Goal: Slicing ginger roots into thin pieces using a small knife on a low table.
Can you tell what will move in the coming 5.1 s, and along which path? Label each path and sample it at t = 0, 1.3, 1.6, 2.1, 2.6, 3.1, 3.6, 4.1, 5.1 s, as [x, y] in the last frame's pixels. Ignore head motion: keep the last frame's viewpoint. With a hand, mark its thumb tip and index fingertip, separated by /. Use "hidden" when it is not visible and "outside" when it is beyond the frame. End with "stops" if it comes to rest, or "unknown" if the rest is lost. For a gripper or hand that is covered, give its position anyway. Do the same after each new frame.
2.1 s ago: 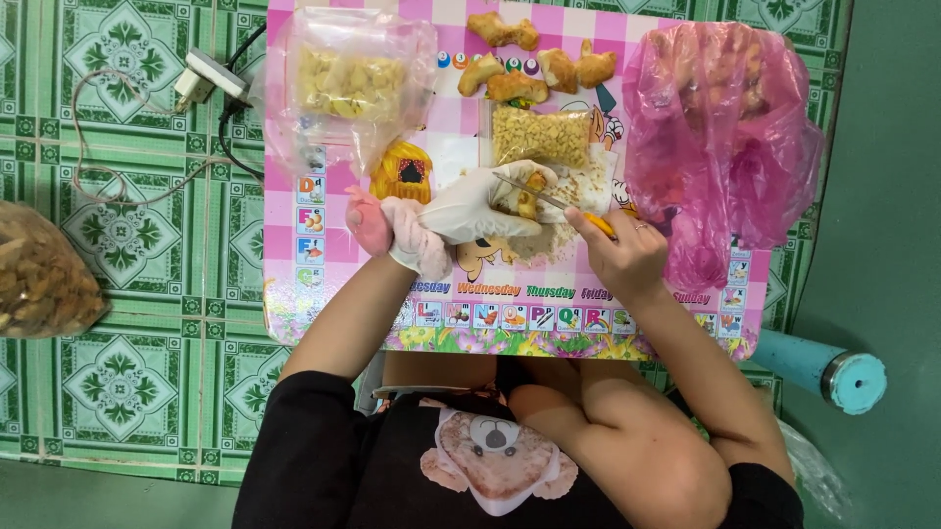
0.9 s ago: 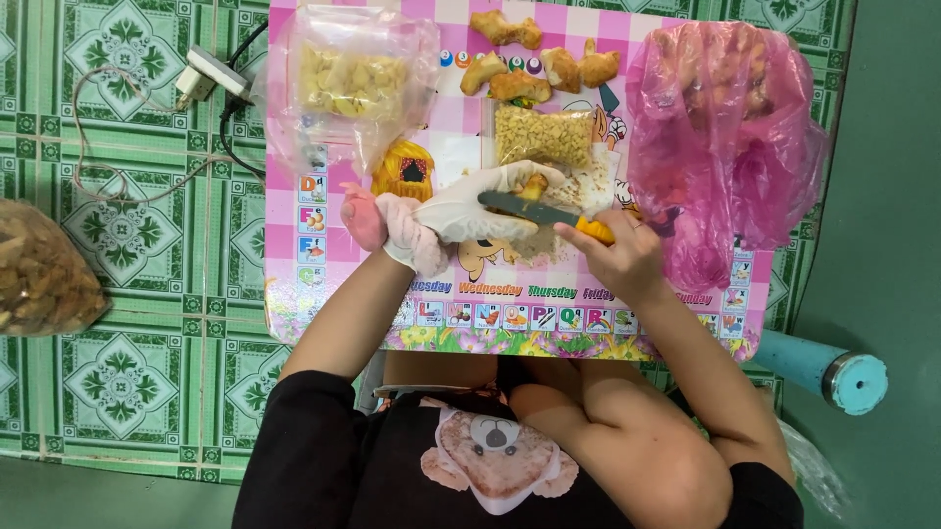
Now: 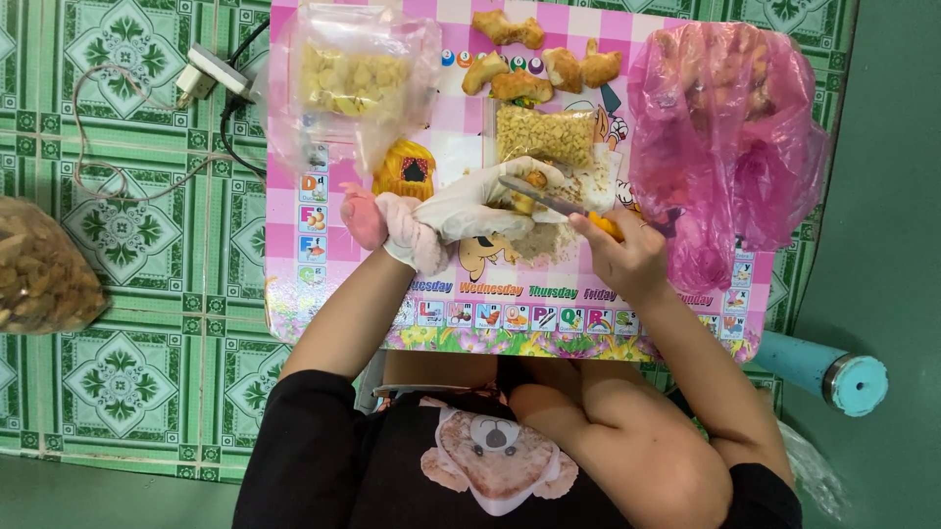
left hand: [531, 229]/[556, 182] [541, 227]/[562, 176] [537, 219]/[556, 182] [542, 201]/[559, 177] [548, 202]/[567, 182] [535, 203]/[553, 187] [537, 201]/[555, 185] [537, 196]/[547, 185] [540, 212]/[557, 188]

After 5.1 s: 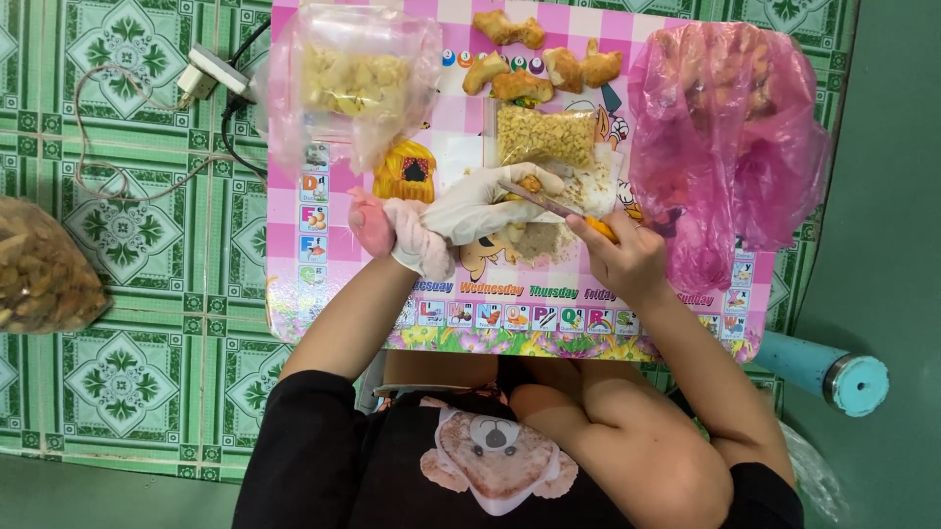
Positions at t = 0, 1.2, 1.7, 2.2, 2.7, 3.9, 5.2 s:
small knife with yellow handle: [569, 213] [577, 204] [574, 210] [596, 197] [560, 206] [594, 224] [591, 214]
partly peeled ginger piece: [523, 188] [522, 191] [522, 184] [503, 164] [456, 122] [468, 129] [523, 201]
left hand: [540, 212]/[557, 188] [549, 218]/[554, 189] [540, 202]/[551, 182] [535, 181]/[547, 160] [489, 127]/[483, 121] [494, 137]/[489, 128] [537, 255]/[567, 161]
right hand: [594, 234]/[568, 221] [599, 230]/[577, 212] [596, 229]/[571, 216] [611, 221]/[598, 198] [589, 227]/[566, 209] [615, 245]/[601, 231] [591, 226]/[615, 221]

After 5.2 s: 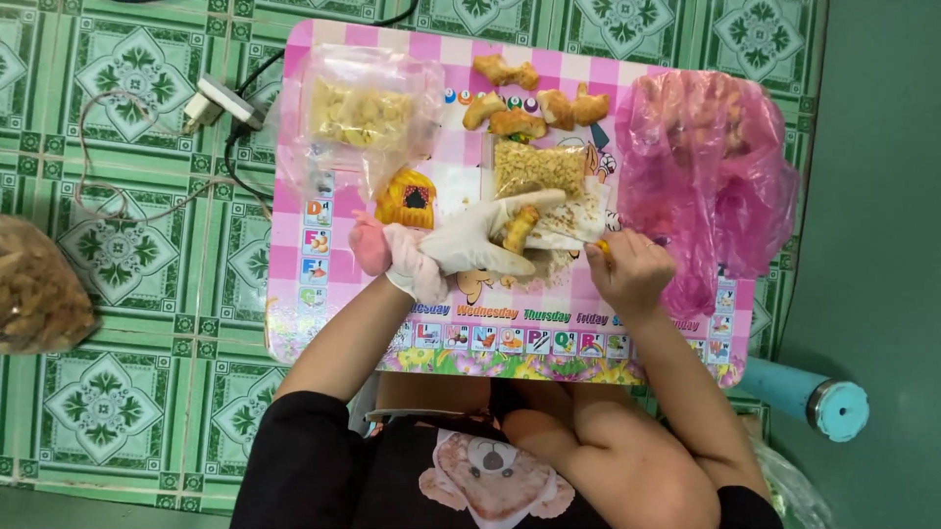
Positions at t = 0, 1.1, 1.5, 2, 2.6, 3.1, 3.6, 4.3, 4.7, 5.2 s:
left hand: [532, 280]/[560, 194] [527, 268]/[536, 219] [536, 266]/[533, 211] [538, 271]/[524, 229] [547, 267]/[550, 158] [543, 256]/[542, 173] [533, 246]/[545, 187] [542, 261]/[558, 217] [538, 255]/[550, 221] [535, 261]/[543, 225]
right hand: [582, 254]/[604, 249] [576, 255]/[600, 252] [573, 257]/[584, 243] [577, 256]/[590, 242] [575, 252]/[589, 243] [573, 248]/[587, 241] [573, 250]/[590, 242] [579, 257]/[590, 248] [571, 266]/[583, 260] [579, 255]/[590, 249]

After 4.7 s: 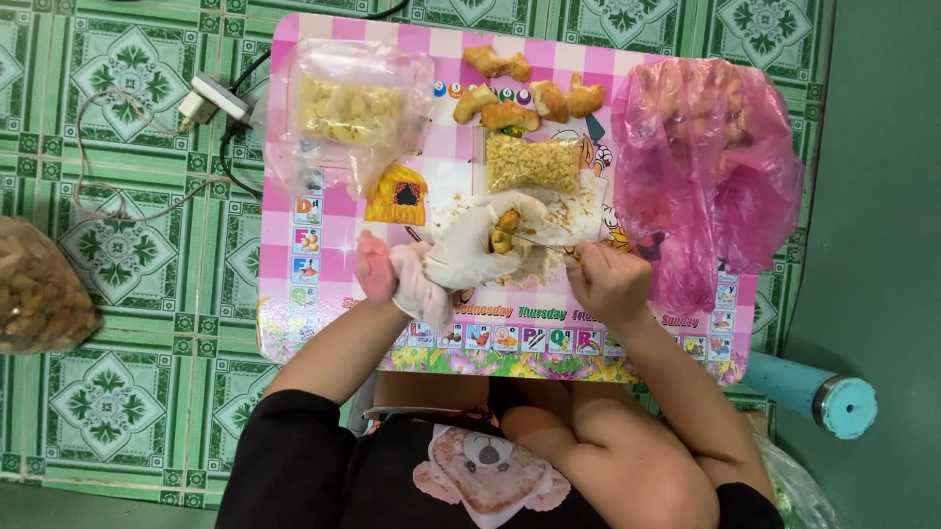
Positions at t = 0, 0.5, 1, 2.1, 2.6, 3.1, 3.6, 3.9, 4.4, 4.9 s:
small knife with yellow handle: [565, 250] [569, 247] [583, 246] [619, 238] [581, 265] [584, 274] [578, 266] [569, 254] [580, 271] [584, 282]
partly peeled ginger piece: [503, 231] [504, 230] [472, 189] [448, 156] [448, 158] [447, 157] [441, 159] [432, 167] [451, 287] [479, 263]
left hand: [528, 252]/[540, 217] [526, 258]/[533, 221] [519, 209]/[501, 192] [466, 175]/[468, 152] [476, 177]/[469, 146] [468, 175]/[468, 143] [467, 171]/[467, 138] [466, 185]/[464, 145] [479, 289]/[483, 271] [505, 269]/[509, 253]
right hand: [564, 263]/[578, 256] [573, 251]/[584, 245] [575, 248]/[596, 242] [634, 244]/[659, 271] [590, 275]/[588, 262] [592, 277]/[618, 298] [587, 269]/[600, 280] [577, 259]/[594, 265] [582, 275]/[605, 277] [594, 281]/[604, 289]

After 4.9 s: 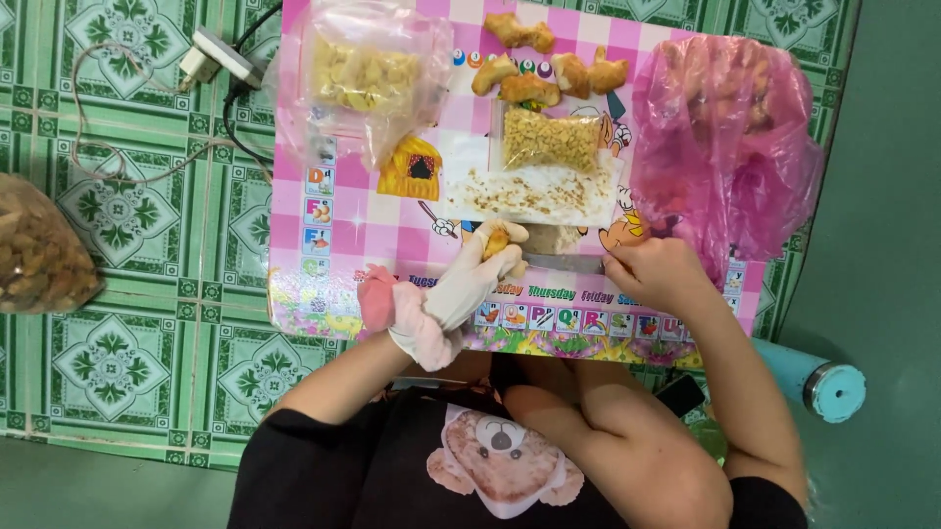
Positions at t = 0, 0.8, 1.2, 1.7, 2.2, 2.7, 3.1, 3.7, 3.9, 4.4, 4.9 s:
small knife with yellow handle: [597, 264] [620, 216] [640, 229] [602, 271] [596, 270] [606, 221] [632, 202] [609, 203] [586, 236] [575, 226] [577, 217]
partly peeled ginger piece: [496, 242] [453, 210] [475, 225] [483, 228] [478, 233] [431, 207] [462, 193] [502, 180] [513, 195] [525, 212] [522, 219]
left hand: [522, 250]/[527, 233] [484, 219]/[484, 203] [501, 232]/[506, 215] [510, 234]/[511, 215] [505, 231]/[505, 213] [456, 204]/[450, 183] [494, 194]/[492, 168] [527, 212]/[536, 150] [528, 250]/[546, 160] [528, 255]/[573, 175] [530, 260]/[568, 185]
right hand: [607, 264]/[616, 272] [632, 230]/[641, 222] [656, 250]/[657, 233] [613, 281]/[604, 271] [606, 277]/[598, 266] [624, 240]/[618, 222] [645, 231]/[641, 209] [607, 218]/[607, 214] [590, 249]/[587, 247] [589, 234]/[566, 229] [590, 228]/[571, 218]

